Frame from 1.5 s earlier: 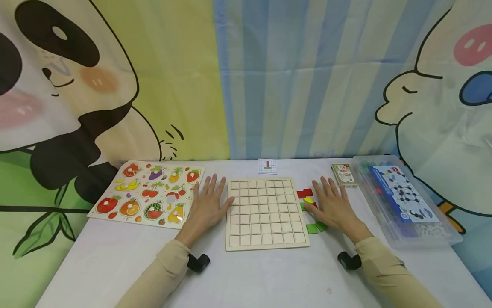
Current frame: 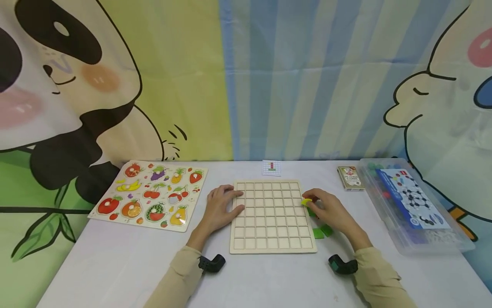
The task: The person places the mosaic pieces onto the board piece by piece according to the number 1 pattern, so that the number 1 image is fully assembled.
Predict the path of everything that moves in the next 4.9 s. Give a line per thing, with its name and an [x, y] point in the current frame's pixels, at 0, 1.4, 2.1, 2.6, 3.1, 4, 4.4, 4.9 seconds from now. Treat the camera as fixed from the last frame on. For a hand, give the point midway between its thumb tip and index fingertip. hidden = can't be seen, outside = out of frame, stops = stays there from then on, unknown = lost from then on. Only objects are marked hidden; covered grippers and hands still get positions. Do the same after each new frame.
yellow mosaic tile: [306, 202] [260, 194] stops
red square tile: hidden [322, 215] [322, 215] [322, 215] [322, 215] [325, 213] [320, 206] [305, 199]
right hand: [303, 201] [258, 193] [260, 194] [295, 188] [318, 195] [325, 214] [321, 207] [304, 200]

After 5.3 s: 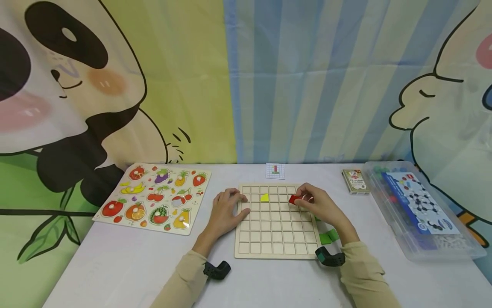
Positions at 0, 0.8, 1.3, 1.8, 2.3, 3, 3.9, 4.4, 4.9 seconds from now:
red square tile: [294, 199] [275, 197] [273, 198] [276, 196] stops
red square tile: [321, 199] [321, 199] [321, 199] [321, 199] [323, 201] [326, 204] [316, 199] [294, 202] [281, 204]
right hand: [295, 200] [275, 197] [272, 197] [281, 194] [315, 196] [322, 200] [313, 200] [291, 205] [279, 207]

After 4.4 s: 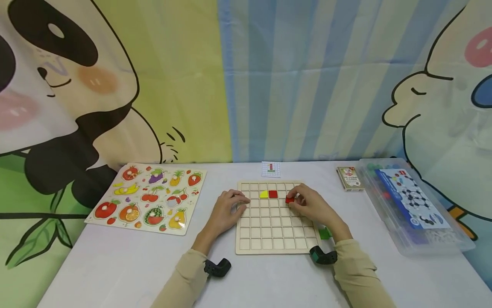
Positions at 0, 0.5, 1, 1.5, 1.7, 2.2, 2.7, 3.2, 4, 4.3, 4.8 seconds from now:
red square tile: [290, 200] [277, 203] stops
red square tile: [313, 198] [313, 198] [313, 198] [313, 198] [313, 198] [313, 198] [313, 198] [313, 198] [312, 194] [308, 193] [298, 195]
right hand: [287, 203] [275, 206] [271, 206] [272, 206] [274, 204] [291, 198] [309, 198] [311, 200] [309, 196] [305, 194] [295, 196]

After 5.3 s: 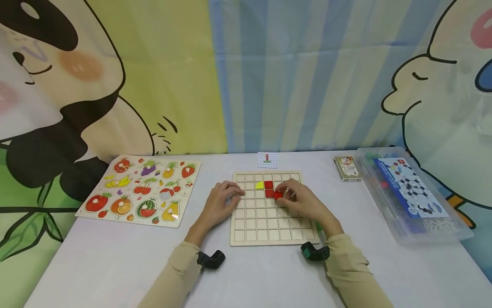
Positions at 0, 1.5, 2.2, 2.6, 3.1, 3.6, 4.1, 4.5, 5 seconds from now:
red square tile: [278, 195] [270, 203] stops
green square tile: [314, 203] [314, 203] [314, 203] [313, 201] [314, 200] [302, 195] [280, 202] [266, 209] [260, 212]
right hand: [276, 197] [279, 199] [312, 199] [311, 201] [314, 201] [301, 194] [278, 201] [263, 207] [259, 210]

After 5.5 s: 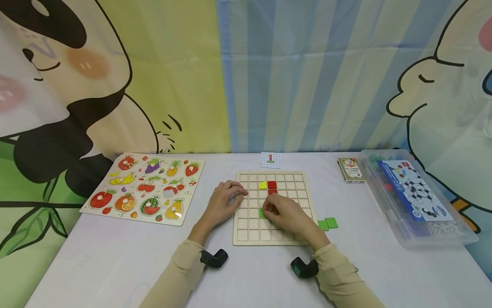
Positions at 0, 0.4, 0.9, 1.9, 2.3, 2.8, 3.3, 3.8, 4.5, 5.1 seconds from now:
green square tile: [323, 225] [323, 225] [323, 225] [323, 225] [322, 219] [323, 208] [317, 200] [305, 201] [285, 206] [275, 211]
right hand: [262, 214] [265, 215] [272, 215] [316, 214] [321, 217] [323, 209] [318, 203] [305, 205] [284, 210] [274, 214]

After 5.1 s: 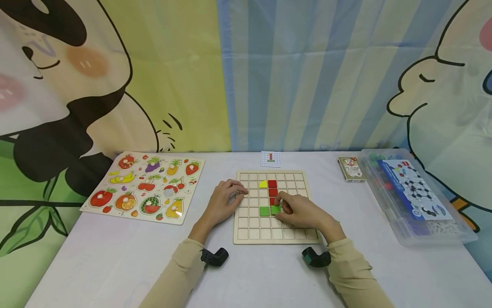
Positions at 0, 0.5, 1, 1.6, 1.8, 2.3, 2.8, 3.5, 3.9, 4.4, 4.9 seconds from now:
green square tile: [334, 225] [334, 225] [334, 225] [334, 225] [334, 225] [334, 225] [335, 226] [327, 220] [316, 216] [303, 212] [289, 211]
right hand: [275, 213] [275, 213] [281, 210] [295, 208] [303, 211] [324, 222] [329, 230] [321, 224] [310, 220] [297, 215] [285, 215]

